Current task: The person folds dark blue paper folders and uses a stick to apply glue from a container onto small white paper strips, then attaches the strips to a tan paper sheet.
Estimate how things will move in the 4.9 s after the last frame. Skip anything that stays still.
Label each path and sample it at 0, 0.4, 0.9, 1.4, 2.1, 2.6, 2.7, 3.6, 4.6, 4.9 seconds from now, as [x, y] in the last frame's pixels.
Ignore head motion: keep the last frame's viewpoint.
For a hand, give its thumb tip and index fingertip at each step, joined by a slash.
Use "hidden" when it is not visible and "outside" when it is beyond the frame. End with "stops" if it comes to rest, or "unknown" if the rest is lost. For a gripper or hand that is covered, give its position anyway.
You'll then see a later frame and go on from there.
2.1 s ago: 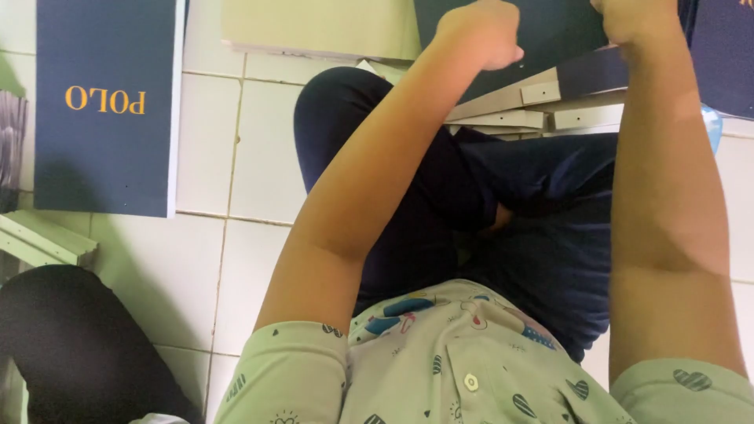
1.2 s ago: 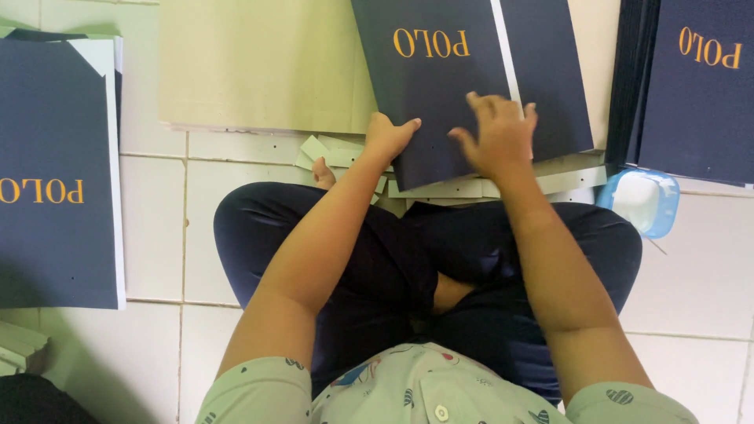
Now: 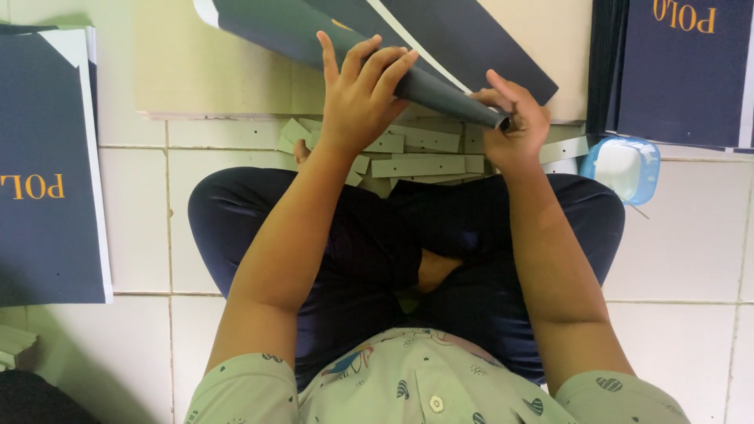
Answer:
dark blue POLO paper folder: [395, 49] [384, 49] [373, 57] [366, 67] [362, 65] [359, 61] [360, 63] [382, 69] [410, 66] [412, 61]
left hand: [410, 75]/[413, 55] [418, 86]/[424, 56] [424, 92]/[430, 68] [427, 104]/[436, 76] [445, 115]/[444, 100] [439, 95]/[447, 94] [442, 94]/[442, 87] [427, 99]/[431, 102] [358, 67]/[355, 84] [289, 65]/[302, 88]
right hand: [488, 102]/[491, 77] [474, 93]/[487, 81] [493, 85]/[489, 88] [472, 95]/[487, 86] [455, 120]/[464, 116] [462, 87]/[463, 106] [484, 86]/[469, 101] [449, 88]/[446, 103] [526, 68]/[503, 77] [531, 69]/[513, 73]

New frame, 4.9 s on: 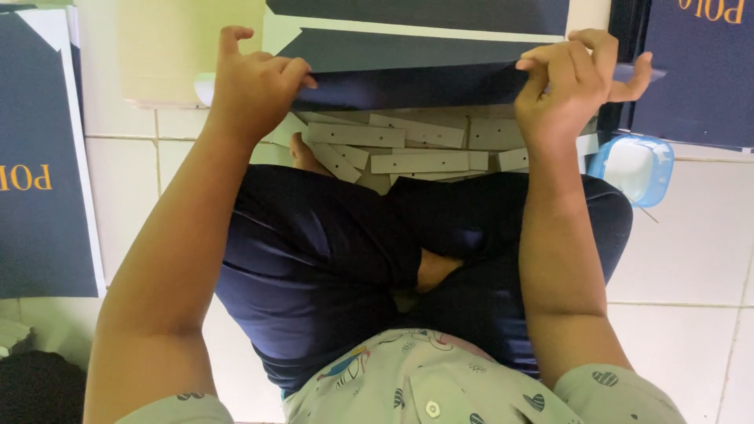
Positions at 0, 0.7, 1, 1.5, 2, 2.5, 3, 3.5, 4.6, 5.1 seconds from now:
dark blue POLO paper folder: [418, 57] [370, 52] [346, 53] [372, 46] [358, 53] [352, 61] [372, 63] [392, 72] [366, 58] [380, 61]
left hand: [285, 58]/[299, 84] [305, 57]/[297, 87] [232, 63]/[254, 75] [144, 82]/[161, 83] [298, 69]/[236, 9] [263, 55]/[270, 80] [375, 94]/[389, 104] [363, 89]/[381, 104] [260, 33]/[264, 37] [400, 105]/[318, 85]
right hand: [547, 68]/[527, 72] [355, 56]/[351, 78] [377, 42]/[367, 65] [408, 45]/[391, 61] [381, 55]/[376, 74] [474, 51]/[467, 75] [462, 74]/[466, 103] [593, 105]/[565, 117] [460, 141]/[458, 135] [430, 152]/[434, 153]

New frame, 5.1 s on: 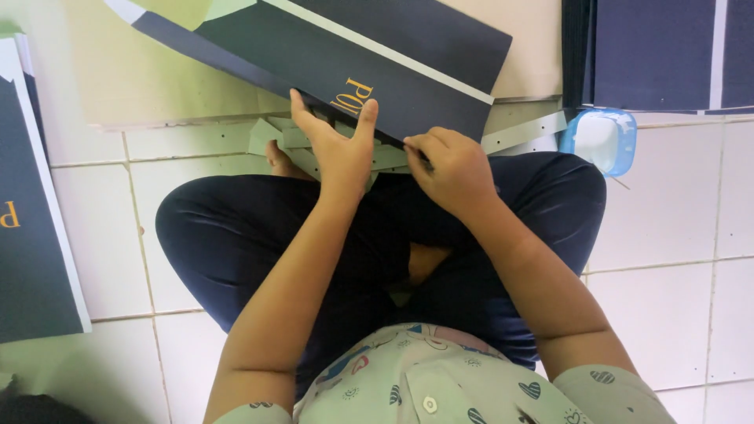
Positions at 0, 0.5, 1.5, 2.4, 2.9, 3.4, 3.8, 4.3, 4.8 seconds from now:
dark blue POLO paper folder: [348, 61] [360, 45] [386, 79] hidden hidden [674, 49] stops
large tan paper sheet: [200, 88] [200, 88] [200, 88] [200, 88] [200, 88] [200, 88] [200, 88] [200, 88] [343, 39]
left hand: [372, 102]/[289, 91] [285, 57]/outside [293, 84]/[290, 59] unknown
right hand: [407, 145]/[411, 146] [327, 134]/[318, 111] [502, 70]/[500, 57] unknown

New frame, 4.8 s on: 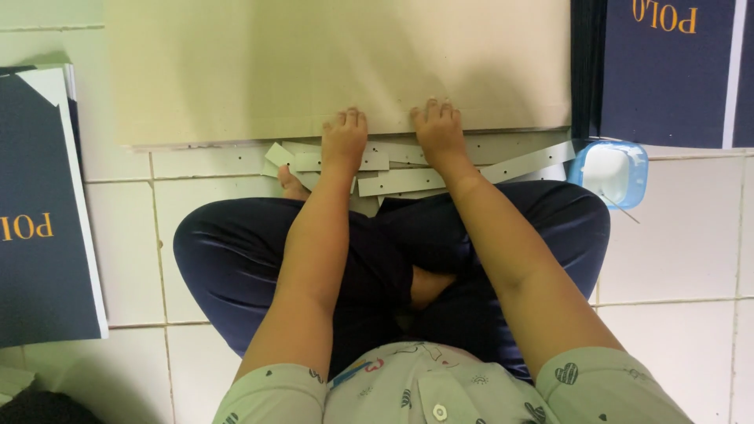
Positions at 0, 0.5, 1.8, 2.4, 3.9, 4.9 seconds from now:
large tan paper sheet: [342, 66] [345, 75] [338, 84] [338, 81] [337, 86] [331, 89]
left hand: [349, 150]/[359, 116] [358, 132]/[359, 119] [353, 146]/[363, 145] [350, 145]/[364, 141] [344, 139]/[361, 141] [356, 141]/[364, 141]
right hand: [427, 128]/[418, 111] [433, 128]/[422, 120] [393, 130]/[398, 109] [394, 145]/[407, 104] [453, 139]/[449, 110] [401, 157]/[400, 152]

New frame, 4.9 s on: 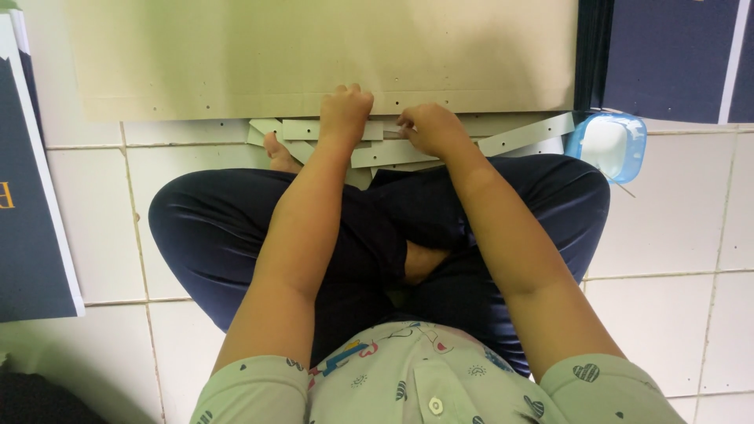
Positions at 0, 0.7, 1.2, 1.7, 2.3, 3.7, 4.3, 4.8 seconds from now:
white paper strip with holes: hidden hidden hidden [394, 122] [417, 103] [418, 98] hidden hidden
white paper strip with holes: hidden hidden hidden hidden hidden [380, 151] [391, 62] [395, 75]
left hand: [351, 112]/[359, 112] [367, 143]/[370, 120] [360, 132]/[367, 121] [377, 146]/[372, 112] [404, 109]/[397, 100] [370, 98]/[375, 92] [403, 79]/[403, 58] [407, 82]/[402, 62]
right hand: [400, 130]/[398, 124] [412, 139]/[411, 127] [407, 133]/[408, 125] [406, 129]/[406, 128] [444, 93]/[444, 92] [404, 159]/[390, 139] [404, 91]/[405, 65] [402, 94]/[400, 71]

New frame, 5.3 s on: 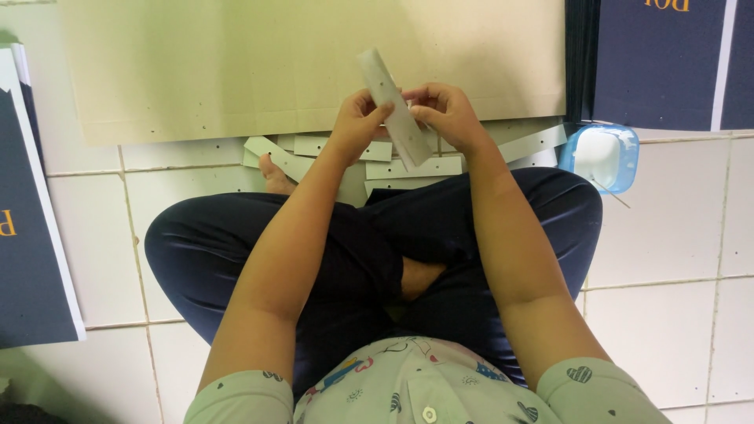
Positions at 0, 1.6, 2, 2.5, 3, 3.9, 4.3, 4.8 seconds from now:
white paper strip with holes: hidden [399, 119] [399, 119] [399, 119] [408, 119] [411, 122] [429, 120] [587, 167]
white paper strip with holes: [391, 106] [151, 143] [171, 127] stops
small stack of white paper strips: [412, 132] [385, 147] stops
left hand: [396, 101]/[393, 91] [89, 142]/[92, 131] [124, 145]/[121, 138] [162, 95]/[155, 97] [362, 150]/[384, 137] [405, 159]/[404, 125] [402, 130]/[418, 113] [557, 156]/[570, 148]
right hand: [410, 108]/[403, 95] [161, 141]/[168, 113] [212, 139]/[193, 119] [311, 75]/[306, 62] [444, 139]/[436, 110] [435, 120]/[427, 112] [437, 133]/[426, 111] [559, 172]/[605, 139]

